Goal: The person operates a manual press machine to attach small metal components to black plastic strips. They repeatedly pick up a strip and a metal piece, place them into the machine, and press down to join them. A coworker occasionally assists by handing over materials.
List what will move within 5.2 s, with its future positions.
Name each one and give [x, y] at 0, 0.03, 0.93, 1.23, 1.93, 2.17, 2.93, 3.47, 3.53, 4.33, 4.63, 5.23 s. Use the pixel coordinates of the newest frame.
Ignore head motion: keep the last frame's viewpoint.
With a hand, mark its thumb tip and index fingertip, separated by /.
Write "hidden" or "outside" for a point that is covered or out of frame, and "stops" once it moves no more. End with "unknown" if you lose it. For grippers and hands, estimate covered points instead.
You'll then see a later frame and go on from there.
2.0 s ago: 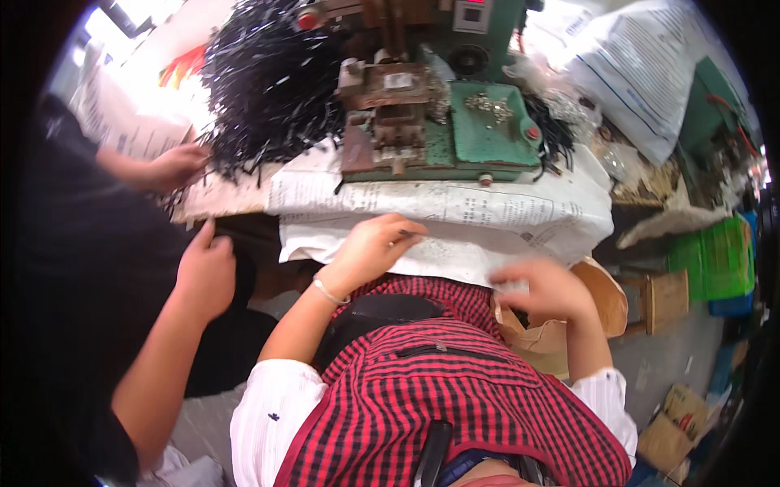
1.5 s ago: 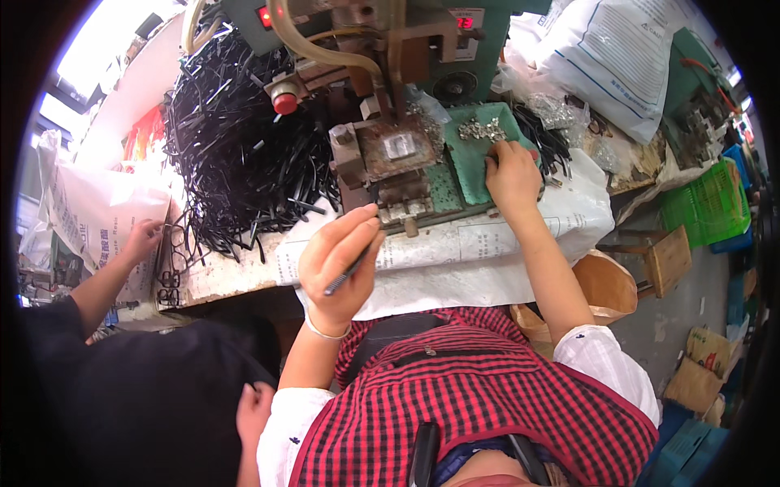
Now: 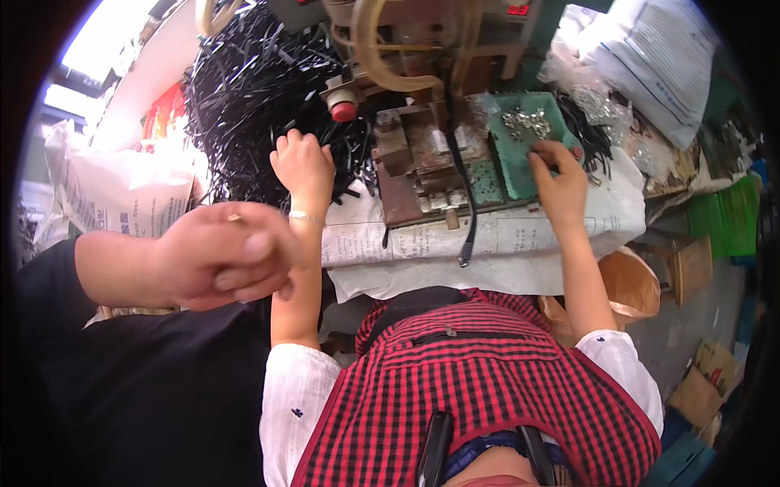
black plastic eyeglass temple: hidden hidden hidden hidden hidden hidden hidden hidden hidden hidden [362, 272] [417, 232]
left hand: [327, 143]/[323, 143] [328, 141]/[323, 141] [432, 178]/[467, 172] [431, 170]/[465, 174] [478, 204]/[471, 190] [486, 207]/[478, 196] [382, 234]/[376, 223] [427, 209]/[461, 192] [436, 203]/[469, 183] [441, 183]/[470, 174] [380, 242]/[380, 242] [337, 173]/[339, 164]
right hand: [544, 161]/[544, 153] [539, 158]/[540, 150] [493, 137]/[494, 123] [464, 126]/[484, 89] [534, 151]/[525, 137] [568, 128]/[564, 112] [542, 153]/[543, 150] [535, 146]/[535, 137] [542, 151]/[542, 143] [453, 125]/[470, 93] [468, 134]/[476, 93] [557, 160]/[560, 143]

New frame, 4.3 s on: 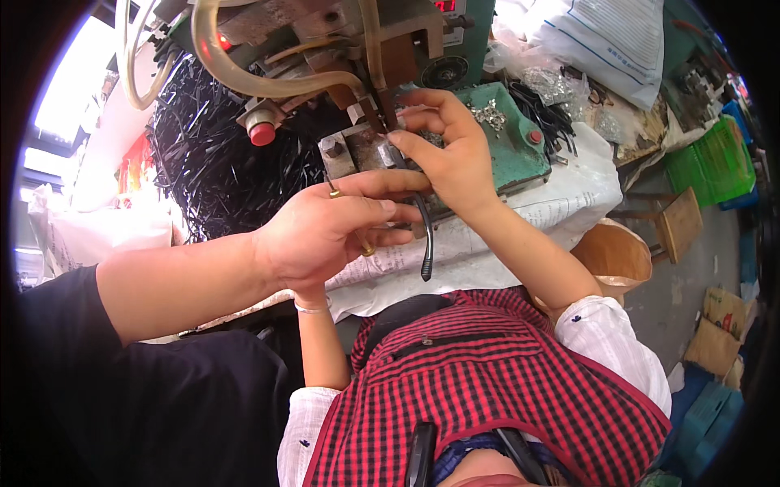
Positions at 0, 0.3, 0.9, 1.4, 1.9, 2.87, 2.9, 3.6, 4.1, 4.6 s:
black plastic eyeglass temple: hidden [336, 295] [375, 252] [420, 201] [411, 205] [365, 254] stops
black plastic eyeglass temple: hidden hidden hidden hidden hidden [290, 174] [289, 180] [254, 210] [425, 208] [434, 205]
left hand: [390, 198]/[420, 182] [348, 265]/[348, 266] [298, 203]/[299, 195] [410, 168]/[435, 185] [417, 169]/[443, 186] [288, 183]/[282, 181] [292, 185]/[287, 185] [282, 186]/[275, 185] [427, 187]/[423, 186] [423, 202]/[425, 188]
right hand: [396, 136]/[408, 100] [410, 142]/[412, 99] [514, 146]/[514, 129] [496, 144]/[499, 140] [509, 133]/[507, 126] [502, 148]/[500, 140] [506, 150]/[505, 142] [406, 135]/[416, 103] [513, 103]/[520, 74] [484, 137]/[488, 131]

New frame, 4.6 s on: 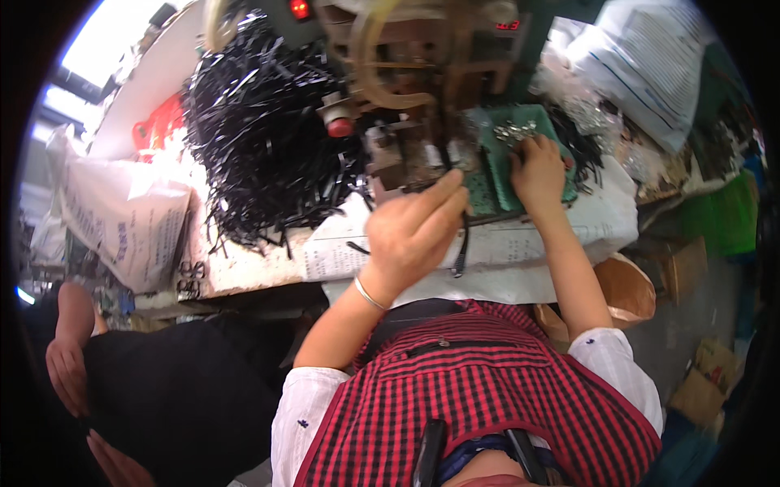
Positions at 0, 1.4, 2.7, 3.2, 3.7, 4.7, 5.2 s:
black plastic eyeglass temple: [463, 213] [502, 262] stops
black plastic eyeglass temple: hidden [313, 196] [463, 206] stops
black plastic eyeglass temple: hidden hidden hidden [272, 140] [305, 185] [462, 212] [460, 209]
left hand: [456, 208]/[461, 195] [324, 187]/[322, 183] [406, 226]/[407, 215] [266, 143]/[265, 134] [313, 169]/[310, 159] [464, 197]/[465, 195] [444, 235]/[447, 219]
right hand: [515, 155]/[520, 150] [456, 141]/[465, 114] [534, 168]/[536, 161] [527, 160]/[525, 152] [541, 173]/[537, 166] [544, 133]/[555, 107] [510, 155]/[516, 148]

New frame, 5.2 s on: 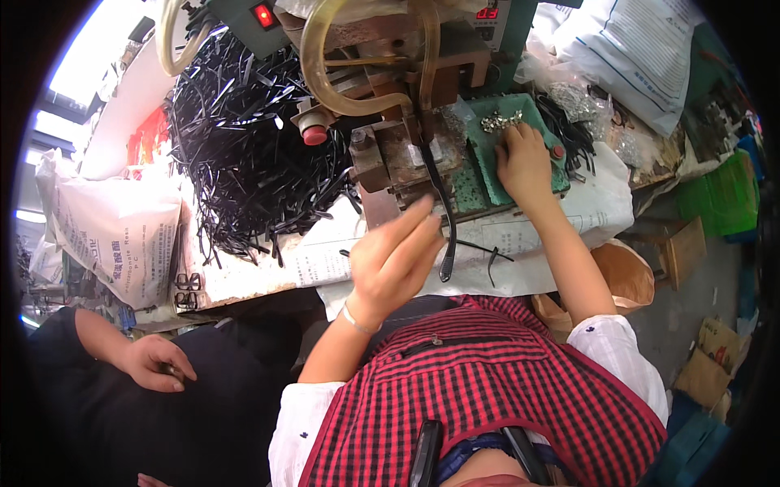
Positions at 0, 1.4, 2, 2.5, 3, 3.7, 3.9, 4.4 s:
black plastic eyeglass temple: hidden hidden [336, 269] [243, 129] [250, 149] [440, 209] [444, 211] [471, 234]
left hand: [432, 235]/[434, 219] [421, 178]/[451, 171] [371, 238]/[355, 241] [266, 104]/[266, 103] [292, 115]/[276, 113] [449, 193]/[448, 189] [448, 197]/[450, 193] [300, 187]/[307, 173]
right hand: [499, 147]/[505, 139] [440, 135]/[446, 106] [428, 159]/[433, 108] [423, 141]/[448, 90] [420, 147]/[432, 91] [518, 159]/[519, 148] [499, 155]/[504, 152] [510, 157]/[514, 151]

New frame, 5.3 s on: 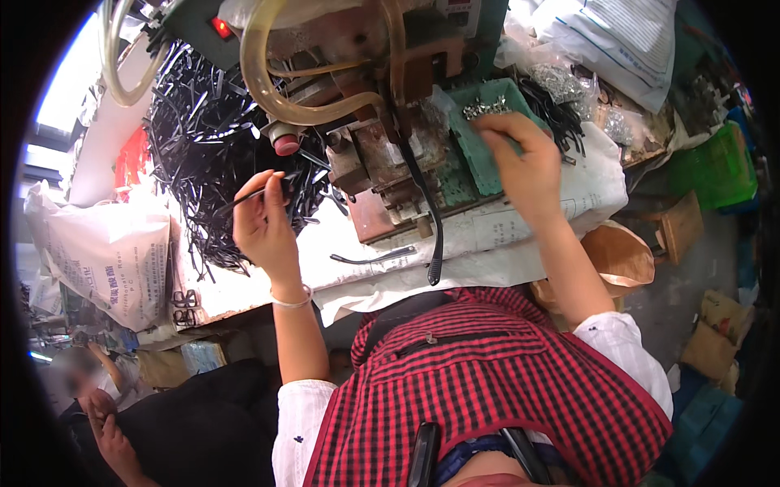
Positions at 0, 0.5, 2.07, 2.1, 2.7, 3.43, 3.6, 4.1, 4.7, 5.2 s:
black plastic eyeglass temple: [250, 195] [275, 241] [457, 254] stops
black plastic eyeglass temple: hidden hidden hidden hidden [277, 206] [431, 208] stops
left hand: [273, 182]/[269, 172] [285, 218]/[273, 217] [279, 190]/[276, 190] [289, 191]/[285, 191] [292, 198]/[289, 190] [437, 194]/[434, 191] [434, 195]/[432, 192] [304, 185]/[302, 173] [270, 187]/[268, 169] [289, 190]/[285, 187]
right hand: [487, 134]/[480, 125] [398, 146]/[413, 93] [486, 134]/[483, 123] [483, 132]/[481, 122] [415, 127]/[419, 100] [524, 132]/[527, 111] [513, 161]/[517, 150] [512, 141]/[509, 134] [513, 145]/[510, 136] [417, 121]/[423, 96]

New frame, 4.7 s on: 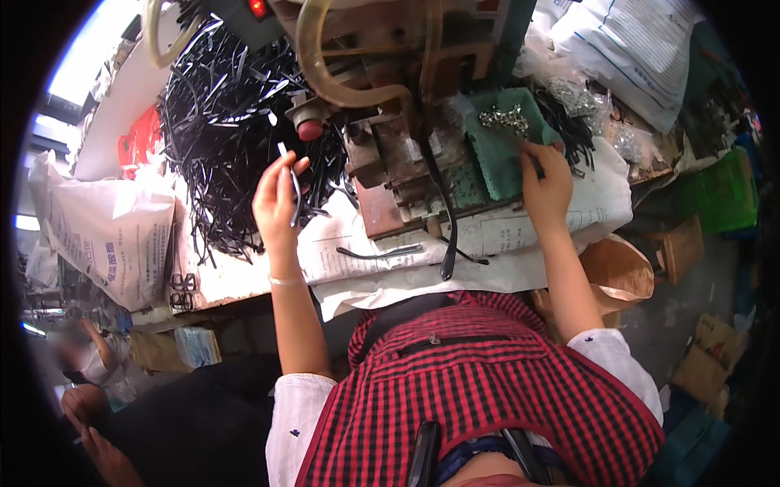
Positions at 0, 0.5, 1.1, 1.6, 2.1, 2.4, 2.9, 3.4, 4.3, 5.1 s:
black plastic eyeglass temple: [295, 185] [295, 191] [445, 207] [447, 203] [445, 204] [445, 204] [445, 204] hidden hidden hidden
black plastic eyeglass temple: hidden hidden hidden hidden hidden [272, 150] [298, 189] [321, 212] [450, 208] [450, 208]
left hand: [287, 172]/[286, 153] [305, 177]/[301, 173] [452, 195]/[449, 190] [440, 214]/[443, 203] [315, 141]/[302, 144] [275, 154]/[269, 144] [296, 174]/[300, 171] [347, 190]/[329, 185] [432, 230]/[436, 213] [300, 167]/[295, 165]
right hand: [528, 155]/[525, 146] [440, 121]/[449, 98] [515, 123]/[524, 84] [528, 163]/[532, 161] [502, 143]/[501, 134] [557, 181]/[556, 172] [446, 118]/[450, 99] [426, 143]/[441, 96] [534, 144]/[536, 138] [561, 174]/[562, 164]

